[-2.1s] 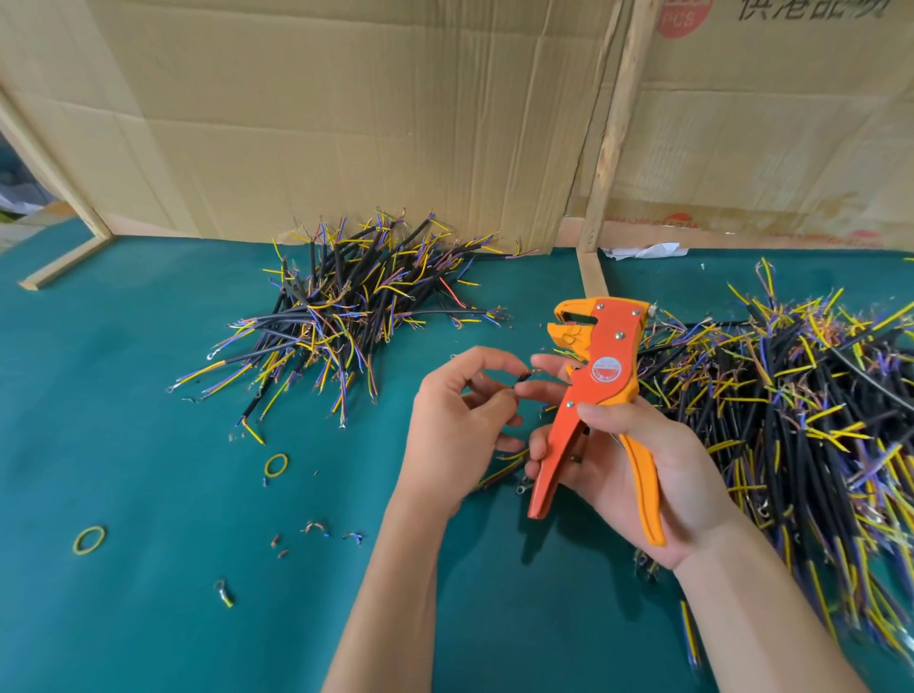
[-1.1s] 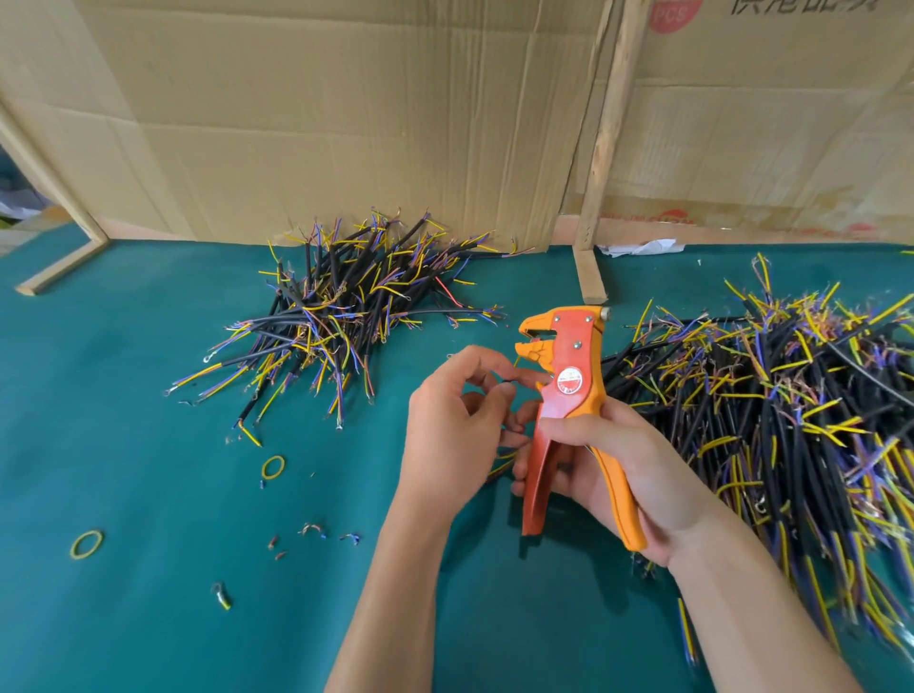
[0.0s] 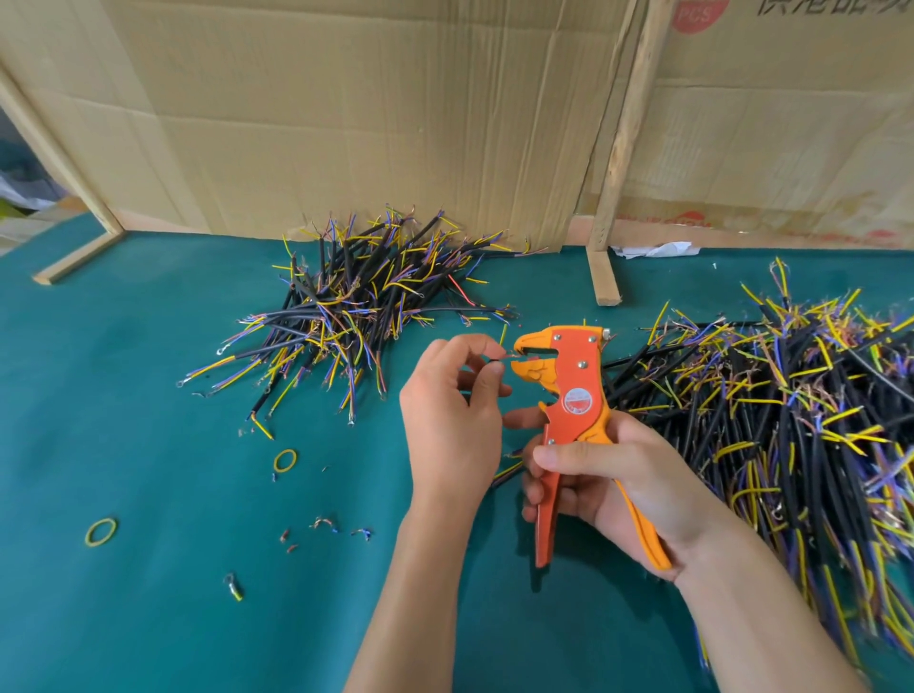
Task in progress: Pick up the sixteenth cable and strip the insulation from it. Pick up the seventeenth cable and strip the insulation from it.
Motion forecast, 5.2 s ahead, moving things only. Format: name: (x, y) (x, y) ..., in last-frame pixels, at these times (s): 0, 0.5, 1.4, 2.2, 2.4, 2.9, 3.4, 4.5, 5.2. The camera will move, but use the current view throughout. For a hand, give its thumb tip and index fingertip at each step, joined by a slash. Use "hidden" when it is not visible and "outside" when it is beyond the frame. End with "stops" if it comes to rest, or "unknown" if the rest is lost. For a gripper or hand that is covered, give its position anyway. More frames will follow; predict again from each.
orange wire stripper: (577, 417) (591, 409) (583, 413) (648, 391) (621, 389) (593, 394) (633, 377) (605, 390) (583, 417)
short black cable with colored wires: (474, 374) (483, 379) (483, 380) (548, 421) hidden hidden hidden hidden hidden
short black cable with colored wires: (446, 309) (446, 309) (446, 309) (446, 309) (446, 309) (459, 306) (506, 326) (483, 395) (452, 383)
left hand: (485, 364)/(505, 355) (499, 370)/(510, 359) (500, 370)/(507, 360) (533, 408)/(554, 377) (487, 393)/(510, 368) (441, 316)/(452, 303) (511, 333)/(519, 325) (517, 375)/(527, 365) (477, 360)/(491, 361)
right hand: (532, 461)/(505, 430) (532, 409)/(530, 435) (540, 458)/(511, 419) (595, 396)/(574, 371) (580, 407)/(552, 371) (553, 420)/(539, 387) (597, 389)/(563, 355) (579, 411)/(538, 370) (545, 448)/(509, 420)

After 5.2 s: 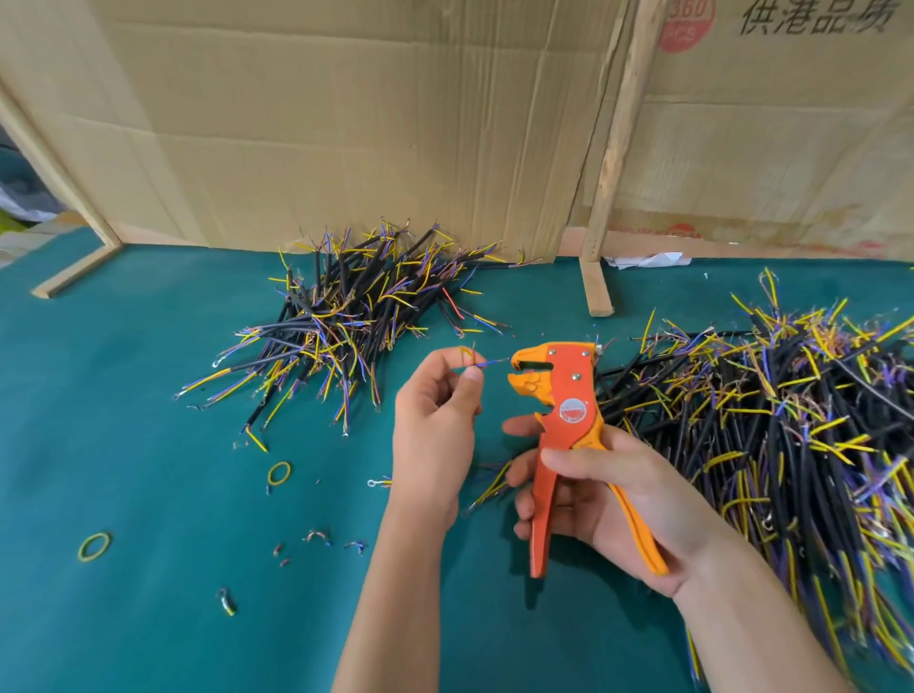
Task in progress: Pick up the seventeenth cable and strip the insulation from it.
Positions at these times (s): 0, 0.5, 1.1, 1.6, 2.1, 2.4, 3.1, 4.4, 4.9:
orange wire stripper: (573, 429) (582, 429) (592, 423) (570, 429) (579, 433) (590, 429) (610, 414) (605, 406) (611, 403)
short black cable with colored wires: (444, 396) (450, 398) (459, 395) (458, 397) (463, 401) (461, 401) (479, 410) hidden hidden
short black cable with colored wires: hidden hidden hidden hidden hidden hidden hidden (373, 378) (453, 377)
left hand: (470, 372)/(483, 373) (481, 373)/(494, 374) (496, 377)/(501, 369) (490, 382)/(494, 378) (498, 384)/(498, 386) (496, 382)/(496, 384) (499, 397)/(514, 373) (388, 418)/(378, 407) (485, 396)/(493, 374)
right hand: (535, 460)/(501, 432) (525, 446)/(542, 463) (509, 441)/(550, 449) (525, 482)/(510, 451) (529, 487)/(524, 457) (542, 485)/(537, 451) (542, 427)/(589, 448) (569, 430)/(537, 402) (591, 418)/(538, 397)

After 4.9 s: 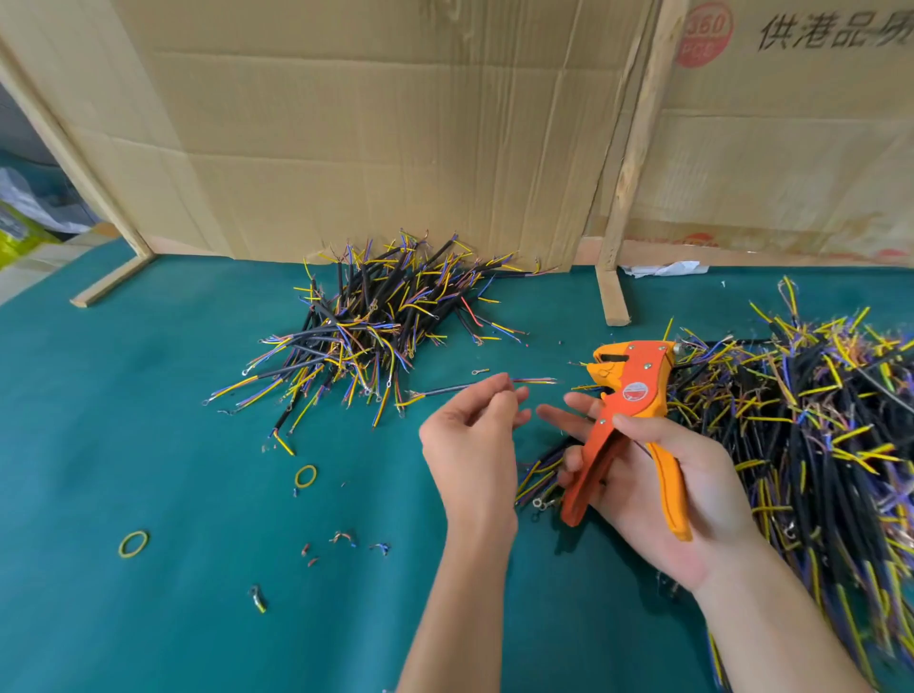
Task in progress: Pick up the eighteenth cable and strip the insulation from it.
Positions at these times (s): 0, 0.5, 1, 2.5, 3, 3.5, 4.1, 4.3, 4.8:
orange wire stripper: (631, 410) (622, 412) (648, 406) (554, 484) (637, 411) (608, 419) stops
short black cable with colored wires: (474, 384) (505, 403) (491, 404) (413, 405) (506, 406) (513, 409) (513, 412) (513, 411) (480, 405)
left hand: (506, 403)/(513, 381) (486, 420)/(505, 379) (504, 403)/(515, 396) (402, 358)/(409, 342) (526, 403)/(535, 389) (534, 410)/(542, 380) (529, 415)/(546, 374) (526, 413)/(538, 383) (518, 406)/(518, 381)
right hand: (612, 424)/(557, 404) (599, 429)/(551, 403) (621, 420)/(573, 384) (537, 494)/(483, 470) (615, 413)/(568, 379) (585, 421)/(546, 388) (593, 419)/(552, 386) (595, 420)/(551, 387) (589, 436)/(539, 395)

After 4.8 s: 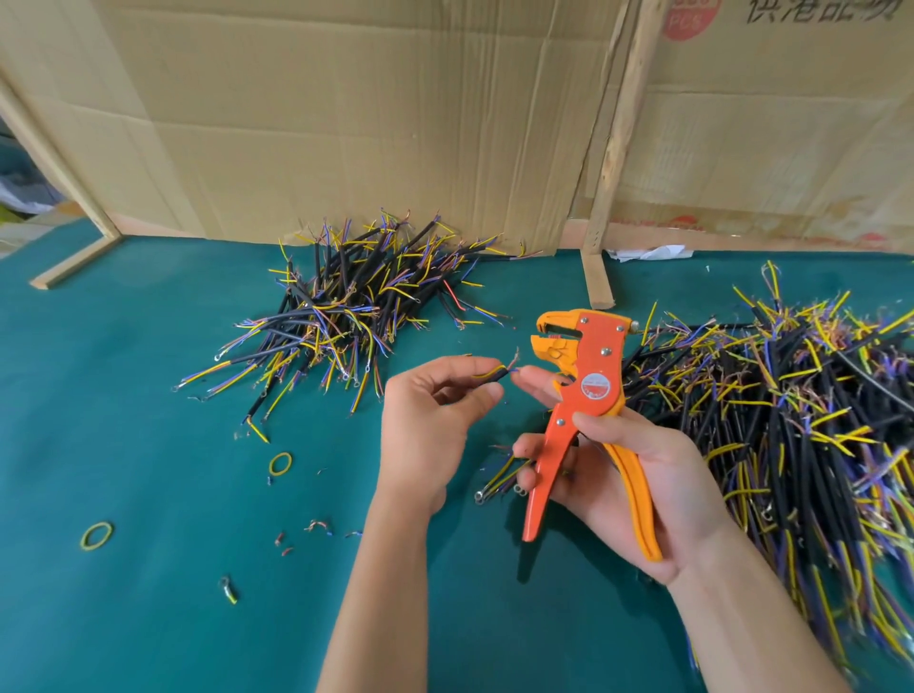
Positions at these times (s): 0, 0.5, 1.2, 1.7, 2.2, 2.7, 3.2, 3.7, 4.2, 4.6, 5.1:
orange wire stripper: (593, 406) (578, 420) (576, 418) (585, 407) (565, 422) (584, 415) (580, 421) (579, 419) (597, 414) (653, 395) (587, 410)
short black cable with colored wires: (460, 390) (445, 382) (456, 385) (434, 382) (447, 381) (455, 382) (442, 378) (457, 389) (472, 390) hidden hidden
left hand: (500, 390)/(499, 365) (486, 378)/(484, 357) (497, 379)/(497, 357) (467, 372)/(465, 354) (485, 375)/(484, 356) (495, 380)/(498, 358) (477, 371)/(479, 351) (481, 383)/(503, 372) (494, 382)/(512, 365) (432, 380)/(443, 351) (391, 413)/(403, 404)
right hand: (570, 420)/(519, 378) (544, 445)/(509, 410) (512, 425)/(491, 423) (549, 420)/(533, 395) (522, 430)/(499, 402) (516, 417)/(563, 449) (531, 459)/(522, 440) (530, 452)/(522, 435) (539, 410)/(585, 462) (616, 390)/(598, 383) (541, 421)/(529, 405)

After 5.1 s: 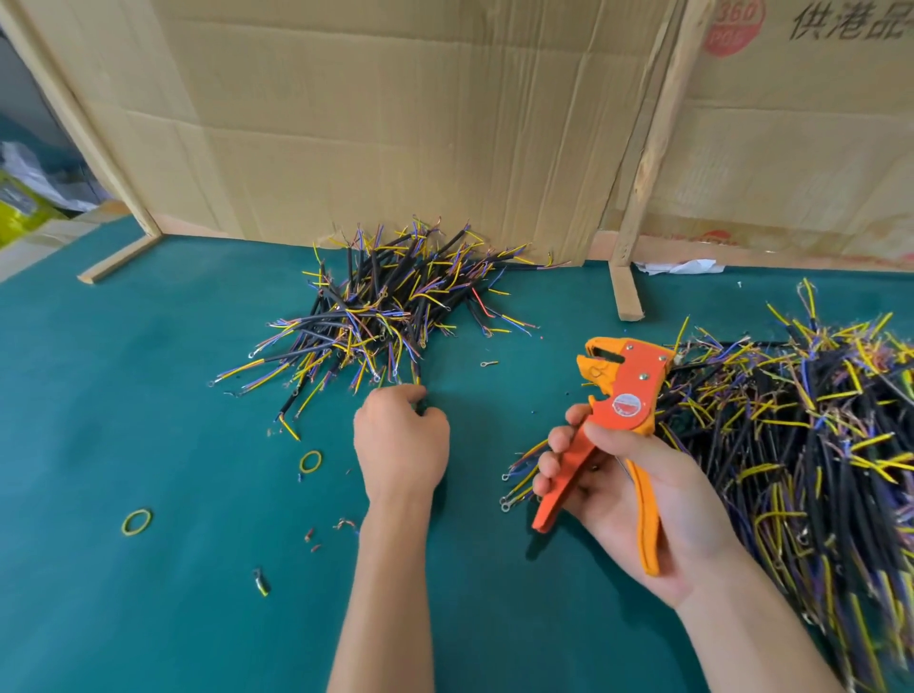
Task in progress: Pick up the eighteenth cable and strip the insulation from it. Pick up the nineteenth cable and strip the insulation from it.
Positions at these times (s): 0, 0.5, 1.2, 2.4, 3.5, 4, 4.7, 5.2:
orange wire stripper: (621, 423) (657, 413) (728, 401) (673, 405) (646, 416) (635, 432) (649, 417) (610, 434)
short black cable with colored wires: (396, 364) (578, 356) (577, 378) (546, 402) (499, 386) (499, 388) (494, 385) (484, 381)
left hand: (419, 417)/(431, 409) (557, 433)/(573, 412) (498, 435)/(504, 422) (558, 390)/(568, 385) (515, 365)/(537, 356) (519, 367)/(547, 367) (511, 362)/(525, 364) (494, 357)/(513, 363)
right hand: (576, 432)/(560, 415) (633, 409)/(573, 396) (707, 398)/(635, 355) (641, 418)/(587, 361) (611, 435)/(569, 384) (589, 475)/(546, 428) (607, 420)/(577, 397) (565, 445)/(541, 411)

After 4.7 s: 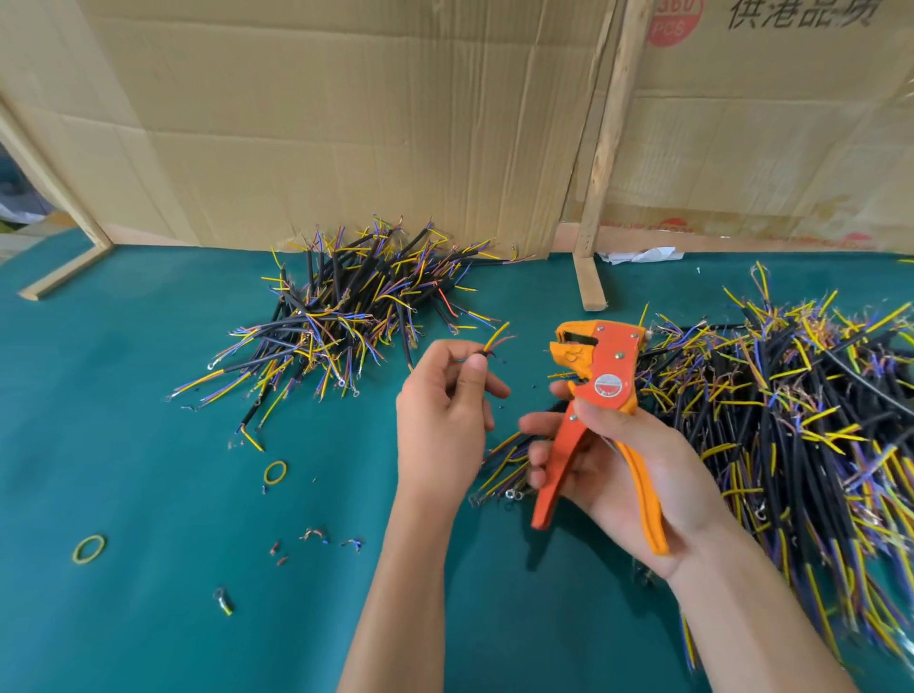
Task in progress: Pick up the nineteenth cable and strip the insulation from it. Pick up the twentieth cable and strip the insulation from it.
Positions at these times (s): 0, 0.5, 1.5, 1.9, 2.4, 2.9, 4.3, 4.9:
orange wire stripper: (606, 406) (570, 425) (673, 398) (610, 408) (614, 407) (616, 405) (591, 407) (603, 407)
short black cable with colored wires: (457, 383) (447, 380) (561, 409) hidden hidden hidden hidden hidden
short black cable with colored wires: (404, 337) (404, 337) (404, 337) (404, 344) (405, 357) (445, 330) (477, 400) (463, 383)
left hand: (472, 359)/(486, 360) (456, 354)/(474, 359) (538, 416)/(566, 403) (446, 400)/(436, 413) (408, 410)/(396, 403) (448, 380)/(454, 385) (501, 388)/(519, 377) (478, 365)/(482, 375)
right hand: (561, 412)/(538, 390) (526, 439)/(503, 406) (616, 383)/(618, 382) (562, 418)/(550, 394) (565, 418)/(553, 391) (571, 418)/(551, 393) (542, 418)/(523, 368) (568, 395)/(531, 377)

